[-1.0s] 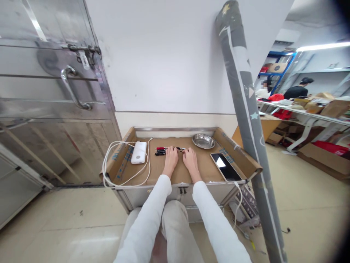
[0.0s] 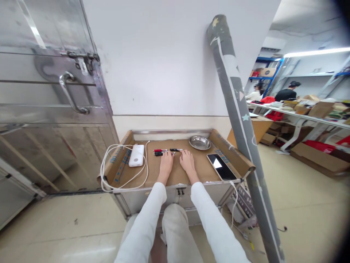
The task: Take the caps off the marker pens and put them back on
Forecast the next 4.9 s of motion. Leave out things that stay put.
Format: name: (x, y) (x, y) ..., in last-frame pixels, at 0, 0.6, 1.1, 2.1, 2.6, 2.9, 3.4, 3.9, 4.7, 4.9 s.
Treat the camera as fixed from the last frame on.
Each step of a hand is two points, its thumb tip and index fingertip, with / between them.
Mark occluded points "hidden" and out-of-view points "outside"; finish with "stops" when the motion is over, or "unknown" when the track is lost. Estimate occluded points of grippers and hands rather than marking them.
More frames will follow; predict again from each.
black marker pen: (171, 153) (176, 154) (176, 155) (178, 156) (177, 157) (177, 155) stops
left hand: (173, 155)/(172, 155) (174, 153)/(173, 151) (174, 153)/(175, 152) (178, 155)/(180, 152) (176, 153)/(177, 148) (175, 153)/(177, 148) (169, 151)/(171, 148) (175, 156)/(177, 155) stops
right hand: (182, 156)/(180, 152) (179, 157)/(176, 154) (184, 158)/(177, 153) (178, 160)/(174, 155) (176, 161)/(173, 155) (177, 159)/(175, 156) (180, 156)/(177, 155) (182, 154)/(178, 150) (179, 156)/(175, 156) (179, 157)/(174, 155)

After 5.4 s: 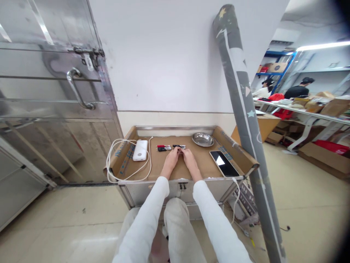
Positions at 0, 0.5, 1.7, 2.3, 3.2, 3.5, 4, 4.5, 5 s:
black marker pen: (164, 150) (164, 150) (164, 150) (164, 150) (178, 149) stops
left hand: (179, 153)/(181, 150) (176, 153)/(179, 153) (176, 153)/(178, 152) (164, 152)/(164, 149) (179, 150)/(179, 148) (178, 149)/(178, 146) (172, 147)/(173, 144) (167, 146)/(169, 144) (178, 152)/(179, 153)

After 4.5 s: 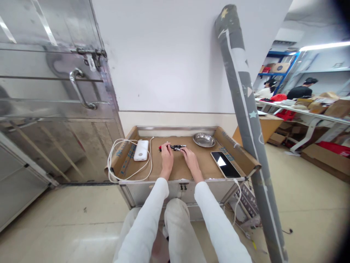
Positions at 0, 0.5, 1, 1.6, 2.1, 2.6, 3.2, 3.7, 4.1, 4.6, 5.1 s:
black marker pen: (161, 150) (161, 150) (161, 150) (161, 150) (161, 150) (161, 150) (161, 150) (161, 150) (164, 148) (176, 147) (179, 151)
left hand: (168, 146)/(170, 144) (179, 152)/(180, 153) (175, 153)/(177, 151) (179, 154)/(180, 154) (178, 154)/(179, 154) (175, 152)/(176, 153) (168, 151)/(168, 147) (163, 153)/(163, 148) (167, 151)/(167, 149) (174, 150)/(175, 148) (182, 152)/(183, 149)
right hand: (182, 151)/(180, 150) (186, 150)/(183, 147) (182, 152)/(178, 149) (183, 153)/(180, 153) (183, 155)/(178, 152) (185, 153)/(181, 150) (186, 154)/(182, 153) (187, 154)/(183, 154) (187, 154)/(183, 155) (187, 153)/(185, 144) (185, 153)/(180, 150)

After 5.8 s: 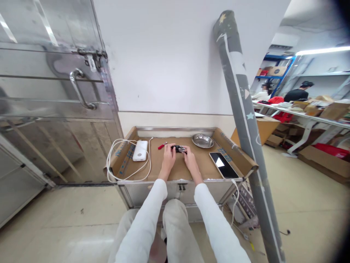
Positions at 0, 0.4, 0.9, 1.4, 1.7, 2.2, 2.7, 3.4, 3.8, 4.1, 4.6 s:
left hand: (174, 148)/(176, 146) (172, 148)/(174, 145) (177, 150)/(179, 150) (178, 154)/(179, 155) (174, 154)/(177, 154) (174, 154)/(177, 154) (176, 156)/(179, 155) (180, 158)/(182, 156) (181, 158)/(184, 157) (178, 156)/(181, 156) (176, 156)/(180, 155)

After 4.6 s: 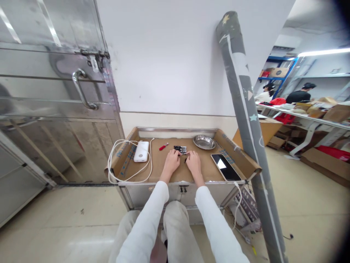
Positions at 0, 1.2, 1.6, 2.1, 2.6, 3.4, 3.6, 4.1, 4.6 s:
red marker pen: (164, 147) (164, 147) (164, 146) (165, 147) (168, 148) (181, 153) stops
left hand: (177, 157)/(181, 156) (175, 155)/(176, 155) (167, 153)/(167, 150) (166, 152)/(165, 151) (166, 151)/(168, 149) (181, 155)/(184, 151) (179, 154)/(182, 149) (177, 152)/(179, 147) (173, 150)/(174, 148)
right hand: (190, 157)/(186, 155) (187, 156)/(184, 156) (186, 157)/(183, 157) (184, 157)/(179, 157) (187, 156)/(184, 156) (187, 156)/(183, 151) (186, 155)/(182, 151) (185, 154)/(181, 152) (184, 153)/(181, 153)

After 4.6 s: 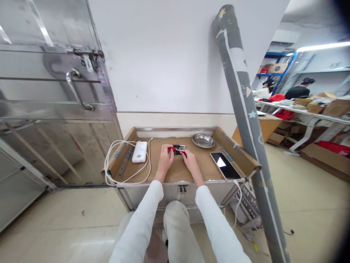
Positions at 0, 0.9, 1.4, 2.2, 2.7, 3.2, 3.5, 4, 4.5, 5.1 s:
left hand: (172, 150)/(173, 148) (172, 150)/(173, 147) (172, 151)/(174, 150) (174, 156)/(176, 156) (177, 157)/(177, 157) (174, 158)/(175, 157) (174, 157)/(175, 157) (168, 154)/(169, 155) stops

